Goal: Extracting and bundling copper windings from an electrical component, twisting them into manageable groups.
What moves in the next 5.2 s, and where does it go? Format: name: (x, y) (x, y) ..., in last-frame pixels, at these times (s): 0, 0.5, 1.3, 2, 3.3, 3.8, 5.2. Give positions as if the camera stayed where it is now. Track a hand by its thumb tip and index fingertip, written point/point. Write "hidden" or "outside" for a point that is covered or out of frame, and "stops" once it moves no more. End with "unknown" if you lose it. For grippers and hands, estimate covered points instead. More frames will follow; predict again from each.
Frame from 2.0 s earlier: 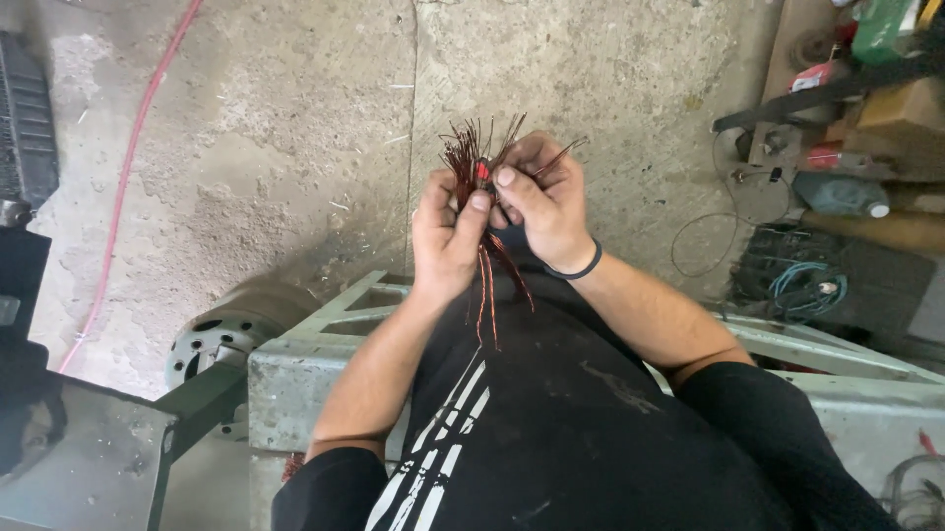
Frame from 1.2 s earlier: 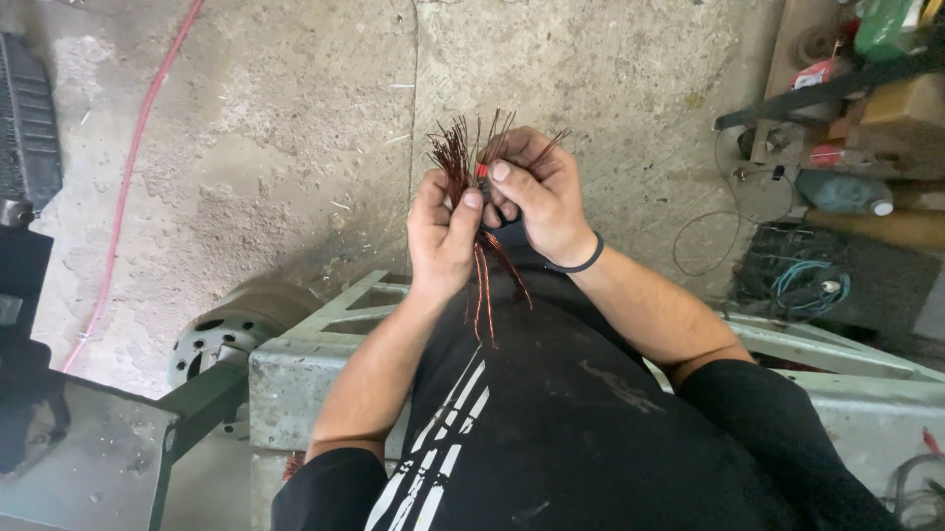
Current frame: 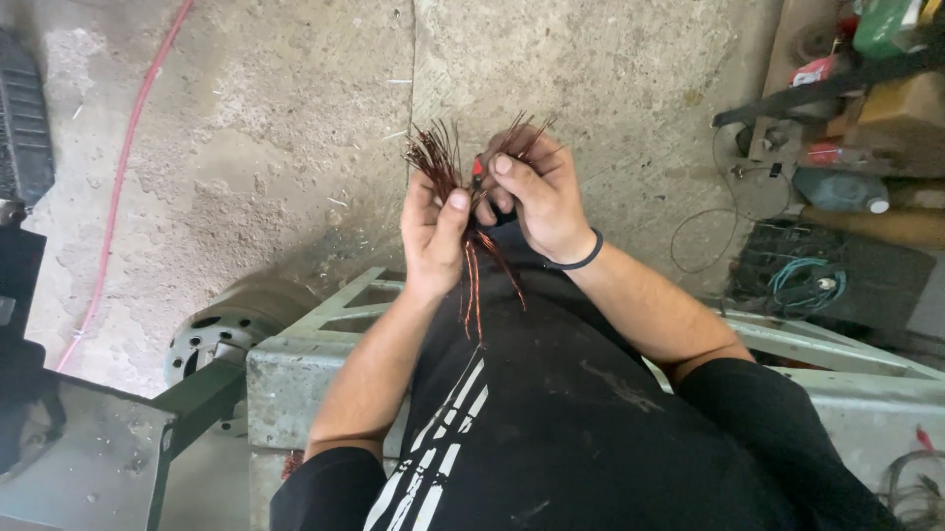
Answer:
bundle of copper wires: (456, 207) (440, 209) (450, 212) (505, 241) (499, 246) (483, 240) (460, 209)
left hand: (458, 196)/(462, 186) (439, 187)/(447, 182) (495, 204)/(500, 189) (532, 237)/(541, 225) (528, 245)/(544, 233) (504, 228)/(524, 222) (485, 191)/(481, 183)
right hand: (493, 162)/(485, 161) (516, 212)/(509, 208) (511, 192)/(511, 195) (545, 243)/(547, 243) (575, 260)/(582, 275) (563, 246)/(571, 253) (561, 206)/(540, 214)

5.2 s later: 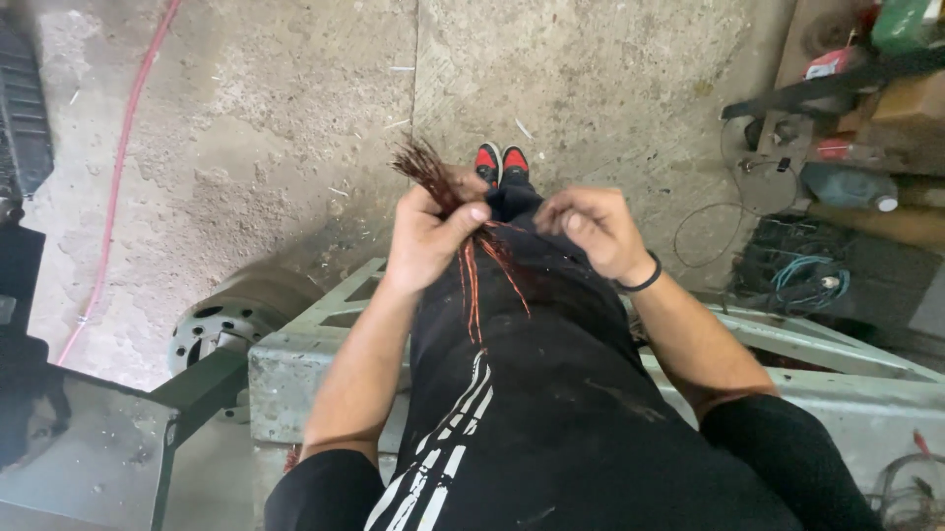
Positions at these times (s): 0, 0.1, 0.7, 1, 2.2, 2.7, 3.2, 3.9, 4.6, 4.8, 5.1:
left hand: (485, 202)/(482, 192) (504, 209)/(492, 196) (506, 237)/(499, 206) (487, 217)/(486, 208) (467, 209)/(467, 198) (478, 205)/(473, 196) (476, 197)/(479, 194) (484, 201)/(479, 204) (479, 200)/(467, 210) (482, 201)/(479, 202) (477, 199)/(477, 198)
right hand: (563, 217)/(541, 223) (555, 202)/(537, 189) (487, 213)/(503, 205) (498, 206)/(501, 196) (476, 206)/(480, 186) (496, 185)/(499, 181) (539, 181)/(530, 175) (507, 170)/(502, 159) (498, 178)/(498, 162) (498, 175)/(502, 160) (518, 171)/(520, 157)

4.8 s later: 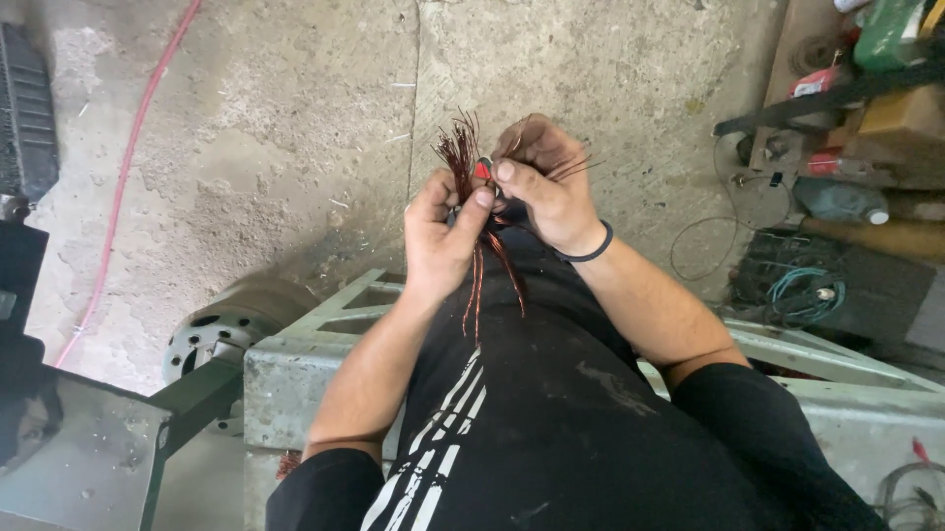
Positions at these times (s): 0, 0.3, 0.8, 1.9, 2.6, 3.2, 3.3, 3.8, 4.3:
bundle of copper wires: (471, 208) (470, 208) (473, 209) (460, 226) (474, 254) (460, 260) (455, 262) (436, 249) (440, 255)
left hand: (478, 193)/(475, 194) (474, 191)/(474, 191) (484, 192)/(473, 204) (498, 201)/(507, 203) (531, 250)/(528, 231) (509, 249)/(504, 251) (504, 249)/(503, 252) (486, 229)/(485, 231) (489, 232)/(487, 238)
right hand: (494, 166)/(498, 153) (513, 161)/(516, 150) (480, 177)/(482, 158) (562, 168)/(562, 163) (544, 238)/(552, 243) (522, 267)/(528, 256) (528, 272)/(535, 287) (540, 262)/(543, 250) (528, 269)/(543, 244)

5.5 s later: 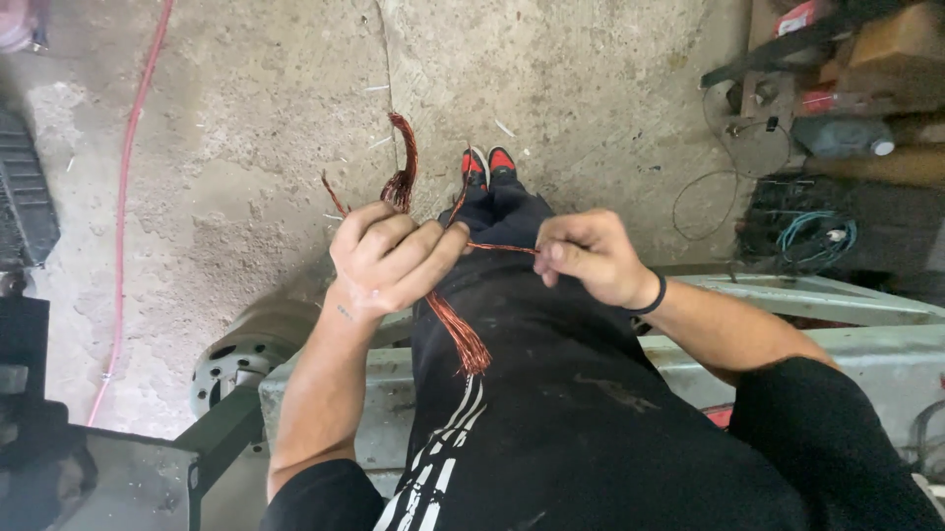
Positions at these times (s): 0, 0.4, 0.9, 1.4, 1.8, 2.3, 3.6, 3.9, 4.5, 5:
bundle of copper wires: (411, 261) (407, 255) (372, 218) (440, 230) (450, 234) (442, 236) (442, 241) stops
left hand: (455, 229)/(460, 232) (458, 233)/(451, 226) (335, 202)/(395, 207) (459, 214)/(464, 176) (468, 223)/(453, 205) (442, 211)/(449, 194) (444, 218)/(451, 209) (448, 222)/(450, 214) (436, 225)/(445, 216) (444, 221)/(447, 216)
right hand: (540, 250)/(546, 266) (529, 242)/(530, 232) (503, 244)/(508, 253) (468, 227)/(472, 199) (449, 207)/(462, 209) (466, 196)/(473, 196) (462, 196)/(452, 161) (445, 200)/(450, 192) (477, 206)/(483, 191) (453, 208)/(438, 162)

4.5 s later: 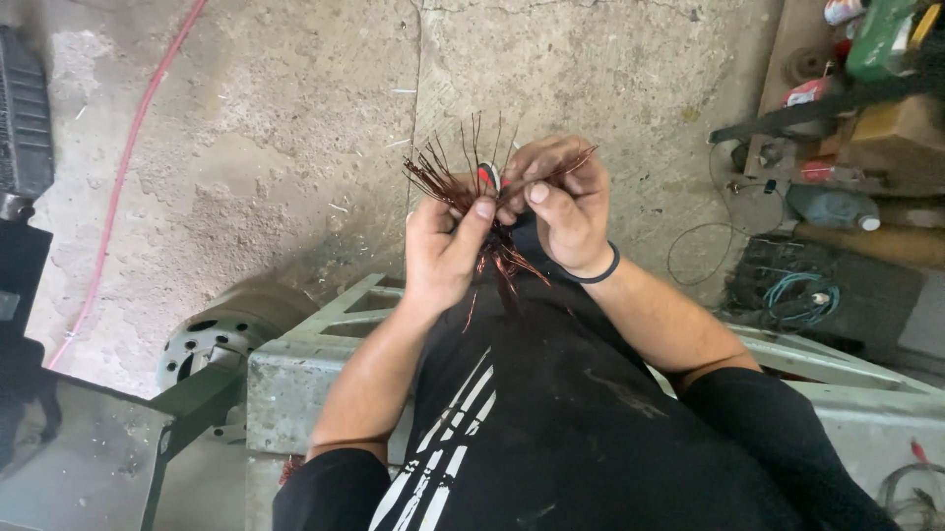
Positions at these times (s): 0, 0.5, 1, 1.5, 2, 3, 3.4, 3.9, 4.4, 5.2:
bundle of copper wires: (483, 223) (485, 221) (486, 222) (484, 221) (481, 222) (487, 220) (460, 219) (444, 215) (439, 224) (470, 239)
left hand: (486, 203)/(495, 196) (492, 201)/(494, 197) (482, 205)/(488, 199) (475, 204)/(477, 195) (473, 204)/(475, 196) (482, 207)/(483, 195) (464, 201)/(474, 190) (465, 196)/(478, 182) (472, 204)/(490, 206) (503, 233)/(514, 228)
right hand: (529, 190)/(535, 177) (508, 186)/(498, 142) (496, 181)/(498, 176) (492, 182)/(499, 180) (484, 192)/(488, 188) (487, 189)/(488, 175) (516, 198)/(511, 201) (524, 165)/(500, 177) (529, 228)/(539, 262) (555, 257)/(536, 251)

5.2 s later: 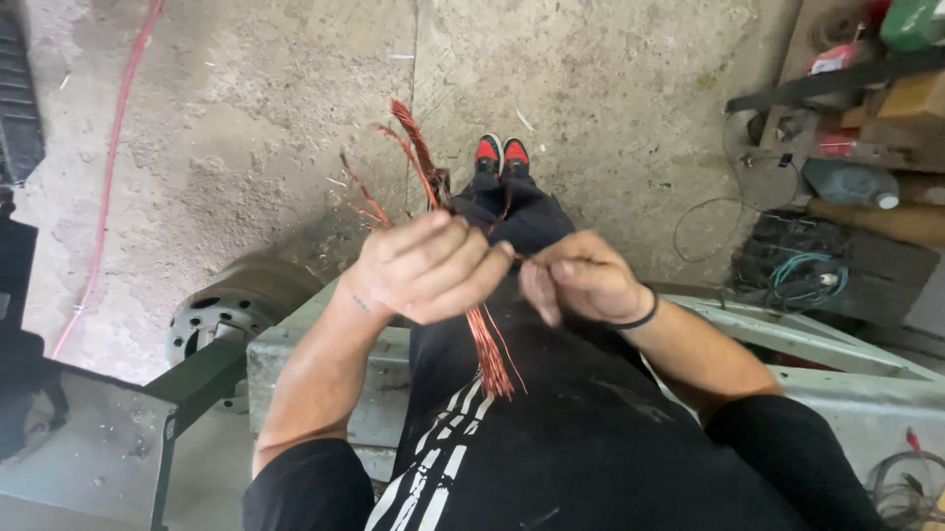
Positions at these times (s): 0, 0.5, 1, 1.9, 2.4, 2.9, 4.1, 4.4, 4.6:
bundle of copper wires: (458, 261) (438, 255) (430, 249) (429, 225) (476, 227) stops
left hand: (491, 260)/(504, 251) (464, 240)/(483, 232) (460, 237)/(471, 225) (436, 199)/(458, 209) (505, 220)/(509, 221) (482, 214)/(489, 208) (479, 217)/(478, 209) stops
right hand: (548, 278)/(529, 272) (548, 249)/(548, 278) (544, 238)/(545, 268) (493, 288)/(498, 294) (482, 211)/(489, 197) (498, 201)/(511, 201) (510, 205)/(498, 166) (496, 192)/(495, 191) (510, 183)/(505, 186)

